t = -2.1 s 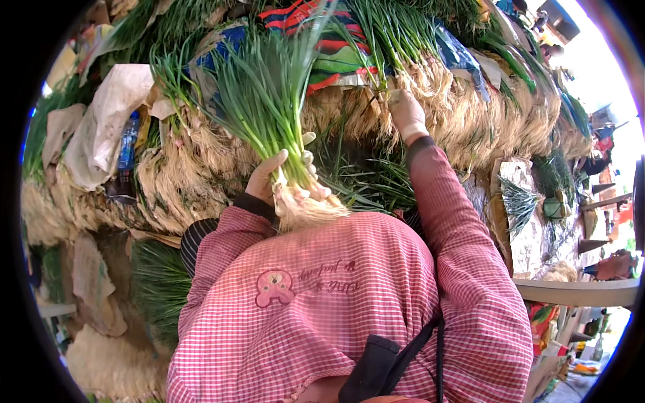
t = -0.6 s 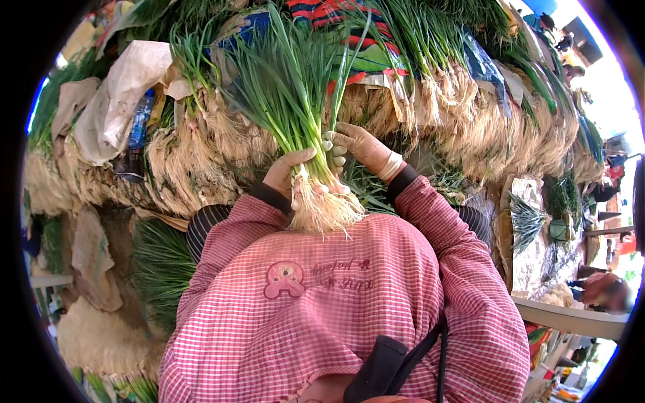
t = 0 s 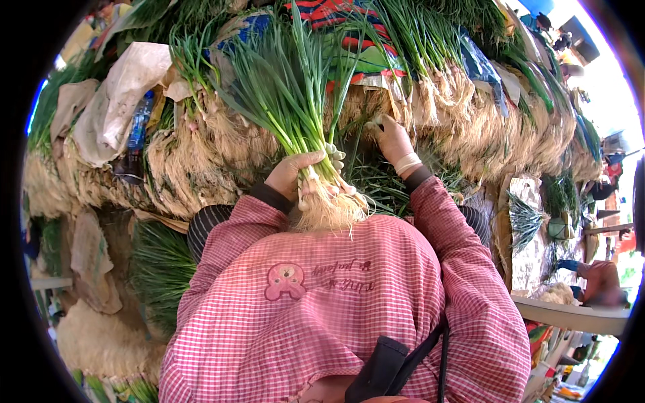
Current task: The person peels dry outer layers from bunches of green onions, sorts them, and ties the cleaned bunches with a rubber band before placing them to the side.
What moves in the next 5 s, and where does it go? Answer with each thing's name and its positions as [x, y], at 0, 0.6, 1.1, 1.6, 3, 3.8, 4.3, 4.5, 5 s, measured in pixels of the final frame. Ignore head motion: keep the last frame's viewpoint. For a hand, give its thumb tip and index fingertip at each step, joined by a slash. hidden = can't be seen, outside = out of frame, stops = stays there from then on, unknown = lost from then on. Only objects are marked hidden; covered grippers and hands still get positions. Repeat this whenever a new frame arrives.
single green onion: hidden hidden hidden hidden hidden hidden [382, 94] [363, 125] hidden
left hand: [322, 151]/[335, 149] [325, 146]/[337, 141] [303, 138]/[332, 126] [313, 143]/[329, 132] [301, 151]/[329, 136] [289, 133]/[335, 123] [308, 136]/[333, 126] [325, 141]/[344, 138] [326, 157]/[337, 156]
right hand: [359, 121]/[366, 124] [343, 123]/[339, 124] [378, 146]/[380, 142] [355, 135]/[356, 133] [406, 117]/[416, 110] [417, 82]/[419, 80] [383, 119]/[381, 119] [347, 155]/[347, 152] [347, 128]/[344, 128]

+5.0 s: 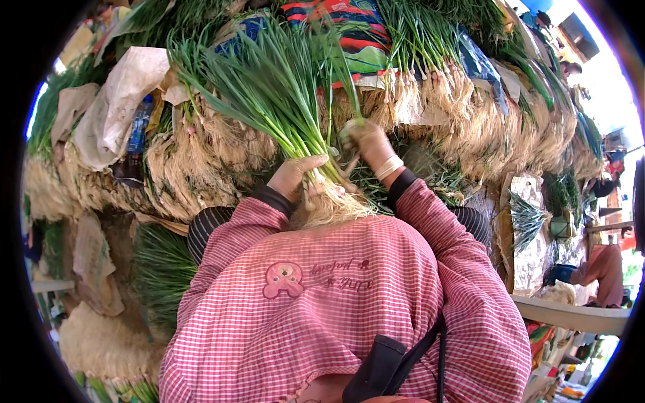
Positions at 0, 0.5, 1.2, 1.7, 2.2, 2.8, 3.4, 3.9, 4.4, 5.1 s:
large bunch of green onions: [299, 133] [299, 130] [300, 134] [285, 131] [292, 123] [292, 126] [297, 125] [306, 130] [306, 131] [289, 117]
single green onion: hidden hidden hidden hidden hidden [376, 98] [342, 99] hidden hidden hidden
left hand: [326, 159]/[337, 158] [329, 162]/[340, 164] [324, 157]/[341, 154] [287, 144]/[319, 124] [306, 141]/[329, 124] [307, 143]/[328, 128] [316, 149]/[336, 141] [334, 162]/[352, 162] [326, 161]/[343, 149] [292, 128]/[322, 115]
right hand: [348, 129]/[345, 129] [360, 107]/[362, 108] [390, 102]/[383, 104] [391, 142]/[387, 142] [369, 110]/[378, 109] [371, 120]/[371, 117] [331, 118]/[332, 115] [346, 123]/[359, 121] [388, 97]/[381, 106] [391, 95]/[400, 95]

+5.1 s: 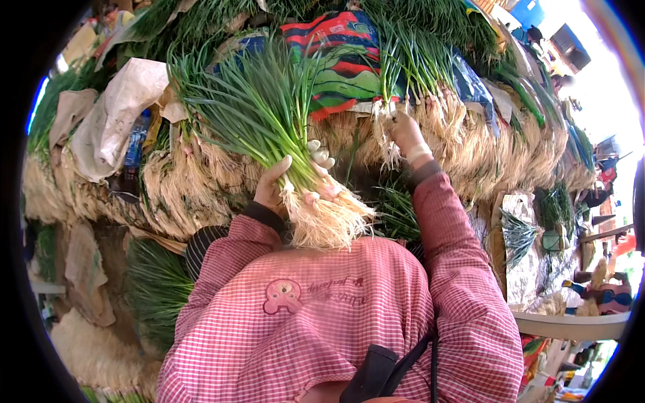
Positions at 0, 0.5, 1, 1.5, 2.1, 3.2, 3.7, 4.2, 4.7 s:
large bunch of green onions: [284, 147] [297, 151] [292, 157] [282, 160] [302, 160] [296, 158] [283, 147] [300, 157] [291, 154]
left hand: [287, 158]/[316, 144] [309, 164]/[334, 165] [301, 178]/[322, 171] [292, 180]/[314, 163] [323, 181]/[337, 187] [302, 176]/[324, 165] [286, 164]/[311, 144] [324, 179]/[341, 184] [301, 167]/[323, 152]
right hand: [382, 120]/[390, 120] [349, 197]/[341, 188] [318, 155]/[313, 156] [383, 110]/[397, 107] [335, 165]/[338, 160] [351, 145]/[344, 145] [383, 125]/[395, 126] [344, 160]/[349, 163] [381, 131]/[389, 132]

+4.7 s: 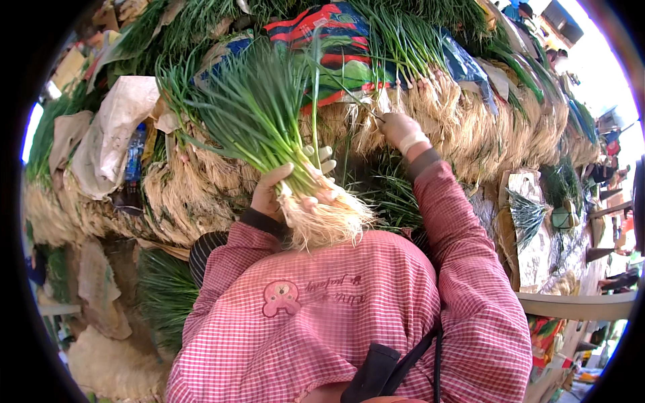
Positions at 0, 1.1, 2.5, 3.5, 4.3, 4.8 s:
large bunch of green onions: [279, 151] [281, 137] [290, 137] [277, 140] [296, 143] [289, 142]
single green onion: hidden [339, 111] [319, 111] hidden hidden hidden
left hand: [290, 163]/[313, 146] [292, 150]/[315, 137] [302, 152]/[321, 145] [282, 161]/[303, 137] [320, 159]/[337, 162] [302, 157]/[317, 146]
right hand: [374, 119]/[383, 119] [340, 148]/[340, 144] [344, 162]/[340, 155] [401, 96]/[403, 89] [339, 143]/[333, 142] [360, 133]/[353, 134]

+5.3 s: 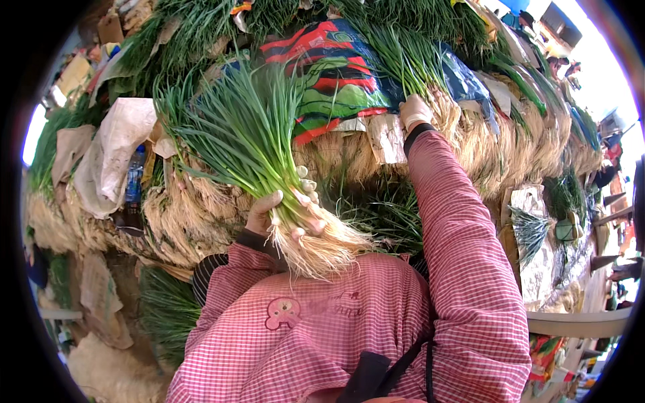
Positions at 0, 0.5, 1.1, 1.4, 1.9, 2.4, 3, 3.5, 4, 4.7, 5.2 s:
large bunch of green onions: [270, 173] [283, 164] [283, 165] [272, 170] [271, 177] [270, 184] [280, 188] [275, 199] [276, 195] [287, 198] [267, 214]
small bunch of green onions: [417, 86] [417, 86] [423, 89] [384, 94] [392, 110] stops
thin green onion: hidden hidden [321, 140] [321, 140] [326, 157] hidden hidden hidden hidden hidden hidden
single green onion: hidden hidden hidden hidden hidden hidden [350, 157] [313, 182] [333, 178] [323, 183] [314, 189]
left hand: [277, 196]/[303, 171] [282, 182]/[313, 167] [292, 179]/[313, 161] [276, 182]/[301, 166] [272, 186]/[300, 170] [272, 202]/[302, 187] [284, 204]/[312, 187] [284, 217]/[308, 207] [307, 222]/[329, 224] [320, 225]/[337, 229] [275, 235]/[310, 220]
right hand: [401, 102]/[409, 104] [403, 110]/[410, 106] [416, 102]/[431, 86] [381, 100]/[387, 87] [328, 161]/[328, 158] [396, 121]/[399, 114] [337, 176]/[339, 179] [339, 202]/[335, 190] [344, 185]/[349, 183] [346, 187]/[348, 193] [380, 202]/[383, 206]

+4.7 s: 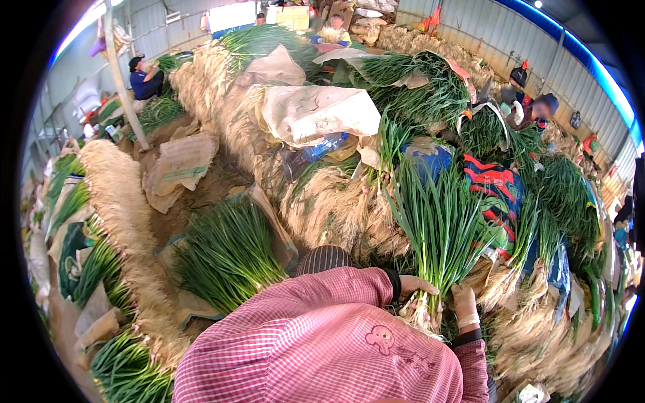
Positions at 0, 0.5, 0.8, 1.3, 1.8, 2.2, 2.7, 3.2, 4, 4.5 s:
large bunch of green onions: [433, 260] [432, 256] [438, 257] [437, 256] [435, 258] [453, 256] [441, 265] [442, 259] [429, 267] [421, 259]
small bunch of green onions: [517, 260] [517, 260] [517, 260] [517, 260] [517, 260] [517, 260] [517, 260] [517, 260] [517, 260] [523, 236]
left hand: [438, 290]/[442, 301] [428, 270]/[445, 280] [433, 265]/[450, 273] [426, 257]/[443, 263] [428, 258]/[444, 270] [454, 269]/[465, 277] [442, 286]/[453, 290] [442, 270]/[454, 280] [428, 274]/[440, 293] [410, 272]/[433, 277]
right hand: [454, 286]/[451, 291] [456, 315]/[454, 320] [456, 300]/[456, 296] [448, 296]/[443, 283] [450, 295]/[453, 294] [445, 318]/[440, 306] [450, 317]/[442, 307] [470, 332]/[465, 320] [455, 283]/[452, 275] [544, 229]/[536, 221]

